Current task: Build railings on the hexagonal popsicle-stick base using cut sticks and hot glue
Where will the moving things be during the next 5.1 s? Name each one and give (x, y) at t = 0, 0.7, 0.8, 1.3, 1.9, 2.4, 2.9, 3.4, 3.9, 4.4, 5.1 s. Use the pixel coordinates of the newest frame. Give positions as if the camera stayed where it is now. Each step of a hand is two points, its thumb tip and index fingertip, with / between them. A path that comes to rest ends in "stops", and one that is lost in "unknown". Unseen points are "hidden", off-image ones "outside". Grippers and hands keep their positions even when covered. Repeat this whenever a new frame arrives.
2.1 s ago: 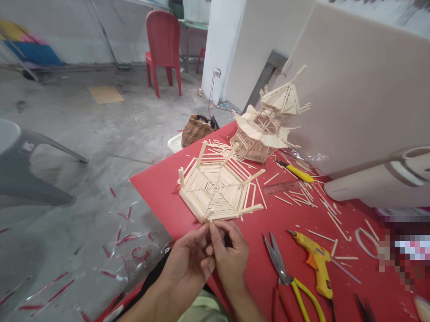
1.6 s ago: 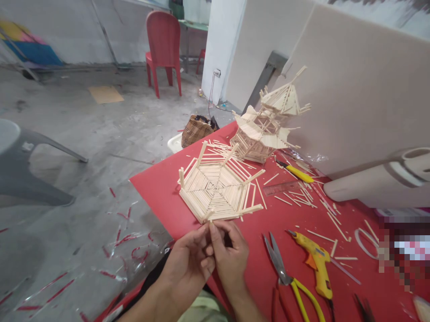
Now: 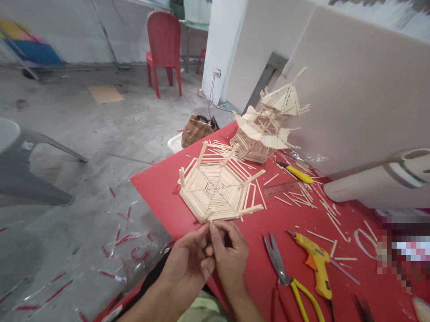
left hand: (207, 229)/(211, 229) (207, 230)/(212, 229) (207, 230)/(211, 229) (206, 230)/(211, 229) (207, 230)/(212, 229) (207, 230)/(212, 229) (207, 230)/(211, 229) (208, 232)/(211, 227) (209, 238)/(211, 236) (217, 234)/(212, 234) (214, 228)/(209, 226)
right hand: (214, 228)/(211, 228) (214, 228)/(211, 228) (214, 228)/(211, 228) (214, 229)/(211, 229) (213, 228)/(211, 228) (214, 228)/(211, 228) (214, 228)/(211, 228) (221, 233)/(215, 232) (227, 235)/(226, 256) (232, 246)/(228, 266) (229, 244)/(222, 260)

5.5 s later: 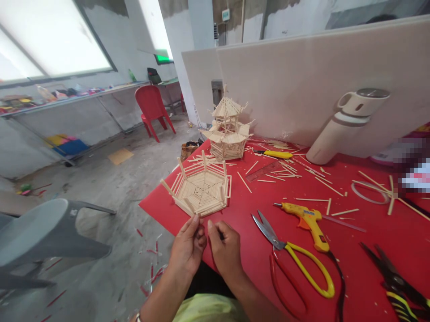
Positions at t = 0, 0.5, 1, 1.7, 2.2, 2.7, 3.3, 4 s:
left hand: (200, 218)/(198, 218) (200, 217)/(199, 219) (195, 223)/(197, 219) stops
right hand: (210, 224)/(210, 239) (210, 224)/(209, 238) (206, 221)/(206, 226) (198, 218)/(202, 226) stops

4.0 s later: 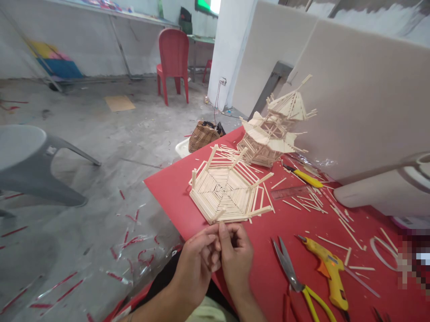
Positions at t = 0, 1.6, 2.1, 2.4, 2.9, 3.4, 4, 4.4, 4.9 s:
left hand: (217, 236)/(224, 230) (194, 211)/(190, 192) (200, 228)/(202, 218) (237, 260)/(236, 256) (286, 275)/(286, 271) (339, 242)/(335, 239) (320, 225)/(311, 226) (316, 222)/(307, 222) (312, 217)/(300, 211)
right hand: (221, 228)/(222, 237) (248, 243)/(256, 216) (271, 278)/(269, 251) (305, 311)/(304, 285) (294, 306)/(288, 265) (344, 226)/(339, 224) (319, 197)/(319, 195) (319, 193)/(320, 191) (311, 195)/(310, 192)

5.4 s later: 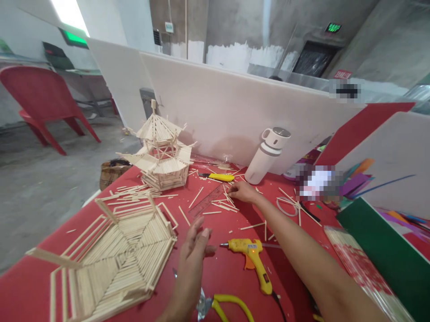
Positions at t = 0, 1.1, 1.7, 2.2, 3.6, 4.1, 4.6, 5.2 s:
scissors with red and yellow handles: (205, 305) (205, 305) (205, 305) (205, 305) (205, 305) (213, 308) outside outside
short wooden stick piece: hidden hidden (230, 231) (218, 272) outside outside outside hidden
left hand: (207, 230)/(202, 219) (205, 231)/(203, 222) (206, 229)/(204, 223) (218, 270)/(219, 283) outside outside outside outside
right hand: (227, 196)/(227, 192) (233, 207)/(236, 205) (232, 234)/(231, 231) (224, 267)/(224, 276) outside/(188, 317) outside/(224, 304) outside outside

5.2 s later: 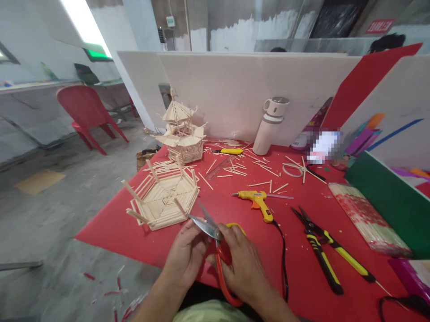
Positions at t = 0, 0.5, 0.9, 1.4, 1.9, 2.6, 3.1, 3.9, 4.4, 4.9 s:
scissors with red and yellow handles: (218, 234) (217, 235) (219, 237) (218, 242) (217, 243) (216, 243) (216, 243) (215, 249) (208, 254) (126, 302)
left hand: (206, 224)/(203, 226) (205, 225)/(201, 225) (209, 226)/(205, 225) (207, 230)/(204, 226) (203, 233)/(200, 230) (203, 233)/(199, 232) (202, 233)/(200, 232) (201, 237)/(198, 236) (192, 246)/(187, 245) (78, 319)/(83, 320)
right hand: (215, 255)/(216, 227) (214, 255)/(215, 230) (215, 260)/(218, 231) (212, 263)/(215, 233) (214, 269)/(213, 236) (213, 269)/(212, 237) (211, 266)/(211, 237) (213, 270)/(212, 239) (203, 279)/(205, 246) outside/(115, 298)

